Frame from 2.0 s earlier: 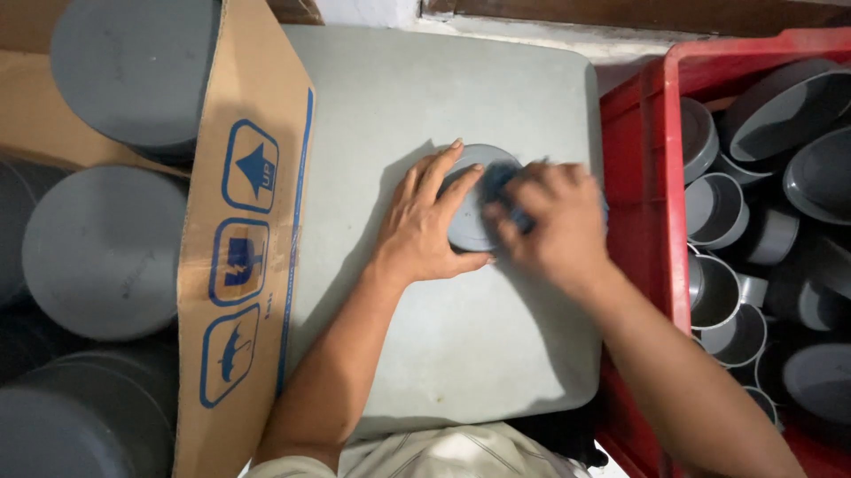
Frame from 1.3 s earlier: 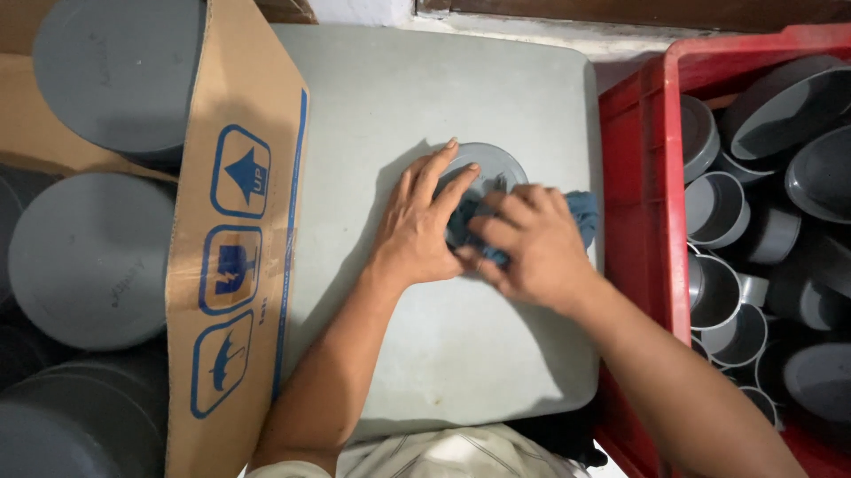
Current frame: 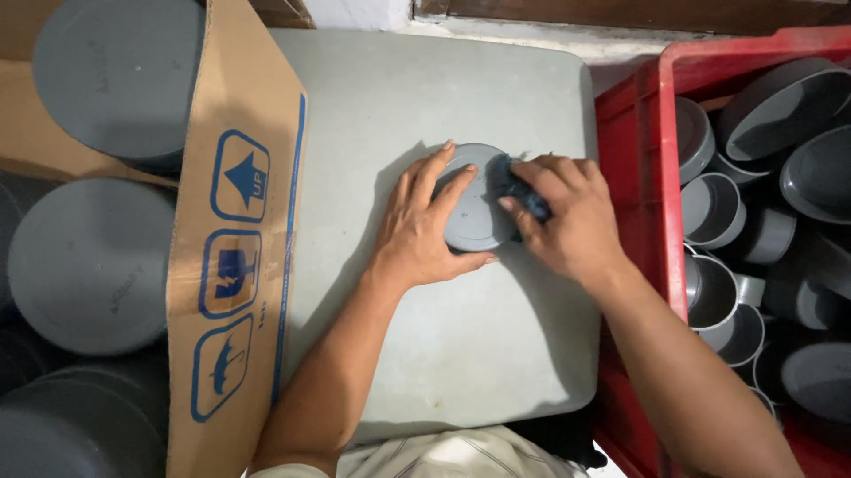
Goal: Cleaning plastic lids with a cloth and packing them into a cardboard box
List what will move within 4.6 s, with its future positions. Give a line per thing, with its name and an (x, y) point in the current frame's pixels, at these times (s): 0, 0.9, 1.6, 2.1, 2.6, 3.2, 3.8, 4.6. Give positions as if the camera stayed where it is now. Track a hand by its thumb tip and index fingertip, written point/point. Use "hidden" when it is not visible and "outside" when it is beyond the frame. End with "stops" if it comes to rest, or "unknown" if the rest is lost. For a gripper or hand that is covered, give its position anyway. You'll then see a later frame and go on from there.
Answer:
dark blue cloth: (524, 193) (506, 207) (515, 192) (522, 187) (518, 186) (510, 193) (507, 206) (499, 201)
right hand: (504, 206)/(509, 174) (479, 235)/(470, 194) (495, 220)/(493, 182) (506, 213)/(505, 174) (507, 210)/(503, 174) (495, 222)/(487, 186) (476, 235)/(468, 205) (482, 239)/(474, 205)

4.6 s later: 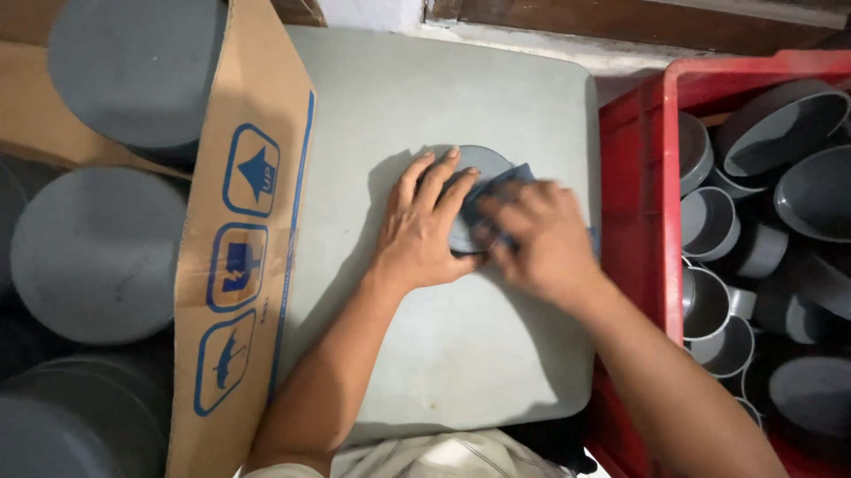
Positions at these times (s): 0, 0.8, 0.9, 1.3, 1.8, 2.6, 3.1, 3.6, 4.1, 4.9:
gray round plastic lid: (472, 200) (476, 197) (474, 198) (472, 199) (473, 199) (478, 195) (489, 197) (479, 213) (485, 227) (552, 200)
dark blue cloth: (505, 204) (515, 198) (514, 210) (513, 204) (510, 205) (535, 197) (549, 205) (532, 200) (530, 200) (582, 199)
left hand: (478, 260)/(472, 174) (484, 257)/(475, 173) (473, 255)/(473, 172) (481, 255)/(476, 174) (482, 256)/(475, 174) (492, 252)/(474, 174) (490, 246)/(462, 168) (468, 242)/(470, 188) (500, 267)/(490, 196) (589, 216)/(580, 164)
right hand: (488, 242)/(481, 209) (493, 225)/(491, 195) (472, 257)/(464, 228) (485, 245)/(475, 206) (484, 250)/(471, 212) (518, 202)/(521, 171) (568, 178)/(561, 157) (544, 213)/(530, 184) (536, 224)/(527, 192) (625, 145)/(595, 150)

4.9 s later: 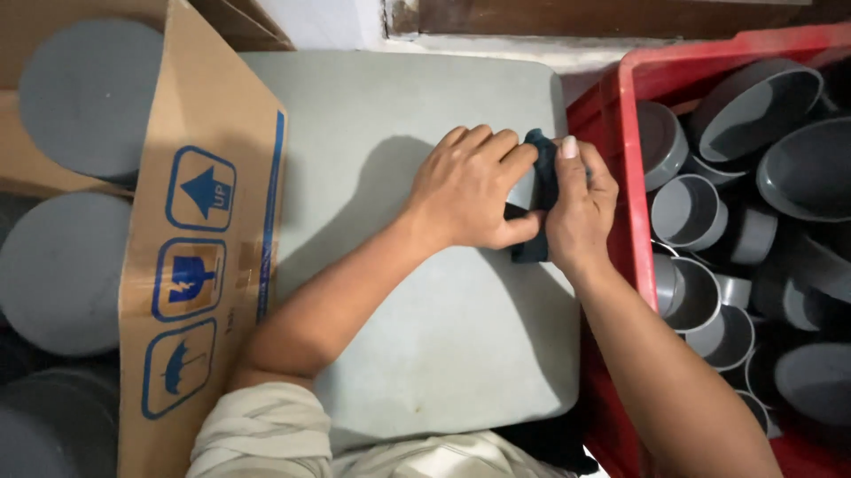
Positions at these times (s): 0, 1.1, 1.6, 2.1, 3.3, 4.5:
gray round plastic lid: (505, 199) (478, 211) (451, 208) (440, 200) (485, 193) (460, 201)
dark blue cloth: (536, 197) (503, 184) (491, 191) (492, 187) (517, 177) (501, 184)
left hand: (541, 213)/(527, 162) (512, 235)/(478, 192) (474, 241)/(456, 177) (434, 234)/(433, 178) (490, 222)/(475, 178) (459, 226)/(460, 180)
right hand: (570, 140)/(544, 147) (514, 203)/(499, 173) (507, 192)/(490, 170) (509, 178)/(491, 161) (495, 211)/(486, 174) (484, 221)/(470, 189)

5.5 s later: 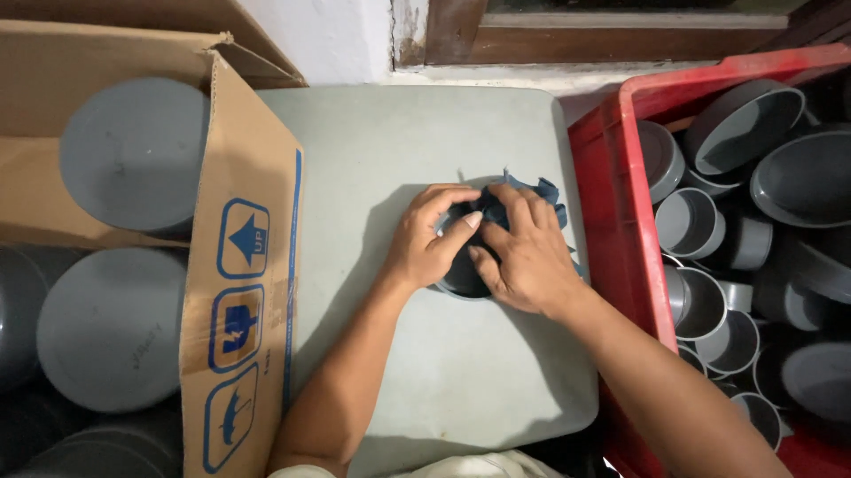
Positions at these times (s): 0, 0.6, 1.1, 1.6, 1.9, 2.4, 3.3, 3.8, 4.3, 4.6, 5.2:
gray round plastic lid: (475, 248) (471, 239) (471, 266) (477, 260) (479, 275) (478, 272) (472, 266) (473, 270) (476, 261) (469, 240) (490, 237)
dark blue cloth: (513, 210) (509, 226) (498, 236) (504, 252) (504, 255) (507, 260) (503, 249) (502, 255) (499, 243) (511, 244) (520, 255)
left hand: (477, 218)/(480, 197) (434, 198)/(445, 193) (469, 214)/(482, 205) (469, 213)/(479, 202) (476, 229)/(481, 217) (475, 225)/(471, 216) (471, 218)/(475, 204) (470, 224)/(472, 213) (463, 213)/(476, 205) (449, 197)/(459, 186) (504, 305)/(484, 193)
right hand: (474, 248)/(480, 230) (490, 255)/(499, 222) (488, 268)/(489, 240) (494, 259)/(493, 207) (493, 266)/(488, 217) (496, 263)/(487, 217) (491, 259)/(481, 206) (490, 263)/(475, 210) (494, 255)/(486, 208) (500, 243)/(509, 205) (505, 234)/(511, 190)

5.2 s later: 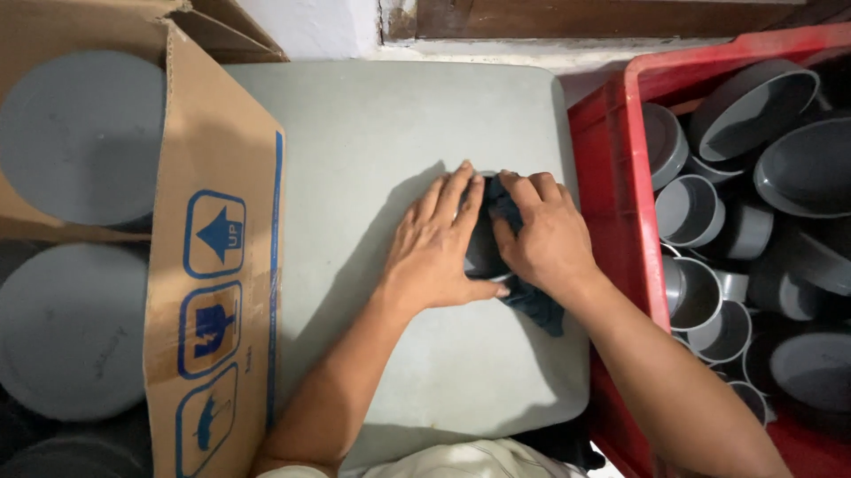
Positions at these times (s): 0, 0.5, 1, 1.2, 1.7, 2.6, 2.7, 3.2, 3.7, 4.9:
gray round plastic lid: (484, 227) (459, 255) (454, 240) (458, 250) (453, 230) stops
dark blue cloth: (515, 246) (500, 259) (497, 255) (505, 268) (502, 279) (499, 270) (496, 271) (495, 269) (493, 269) (466, 288)
left hand: (497, 299)/(478, 180) (471, 318)/(473, 227) (498, 284)/(463, 216) (464, 311)/(466, 230) (467, 290)/(458, 217) (474, 278)/(461, 214) (473, 276)/(460, 214) (452, 277)/(443, 214) (450, 286)/(443, 240) (447, 286)/(446, 199)
right hand: (500, 223)/(507, 176) (490, 251)/(485, 213) (485, 266)/(485, 213) (491, 260)/(476, 219) (481, 254)/(486, 224) (477, 249)/(480, 210) (475, 255)/(481, 215) (474, 307)/(456, 235) (499, 290)/(448, 253) (489, 280)/(456, 233)

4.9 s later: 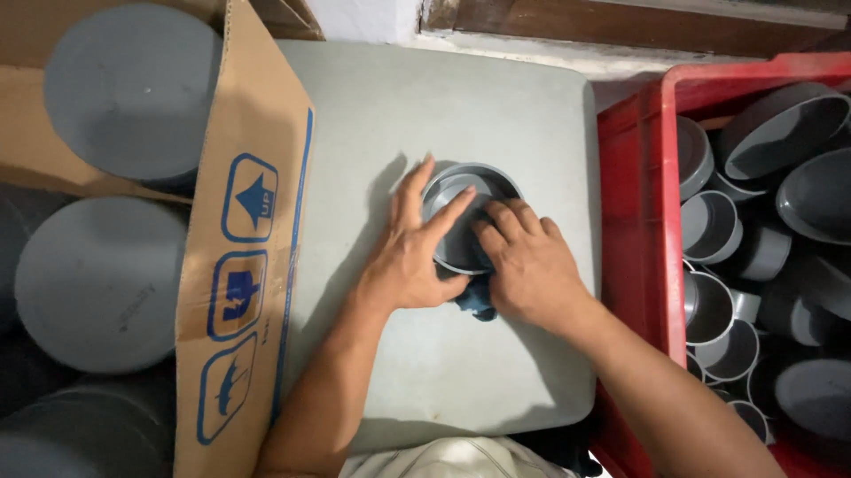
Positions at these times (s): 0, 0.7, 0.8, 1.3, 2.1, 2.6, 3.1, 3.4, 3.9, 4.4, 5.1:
gray round plastic lid: (472, 218) (476, 211) (472, 214) (472, 216) (467, 212) (468, 213) (473, 216) (473, 218) (474, 210) (486, 224) (493, 237)
dark blue cloth: (483, 281) (473, 262) (479, 276) (484, 276) (481, 266) (477, 266) (486, 268) (492, 267) (494, 268) (479, 226) (494, 227)
left hand: (465, 278)/(474, 189) (465, 272)/(471, 202) (469, 274)/(465, 198) (477, 279)/(460, 194) (468, 278)/(452, 187) (470, 273)/(466, 196) (473, 279)/(467, 187) (477, 291)/(466, 188) (469, 270)/(454, 179) (484, 292)/(470, 184) (485, 293)/(479, 197)
right hand: (507, 276)/(477, 226) (466, 274)/(464, 234) (469, 272)/(466, 246) (506, 281)/(467, 245) (510, 267)/(468, 242) (473, 275)/(465, 238) (472, 273)/(471, 241) (487, 260)/(477, 243) (521, 278)/(497, 241) (466, 285)/(480, 237) (435, 307)/(494, 237)

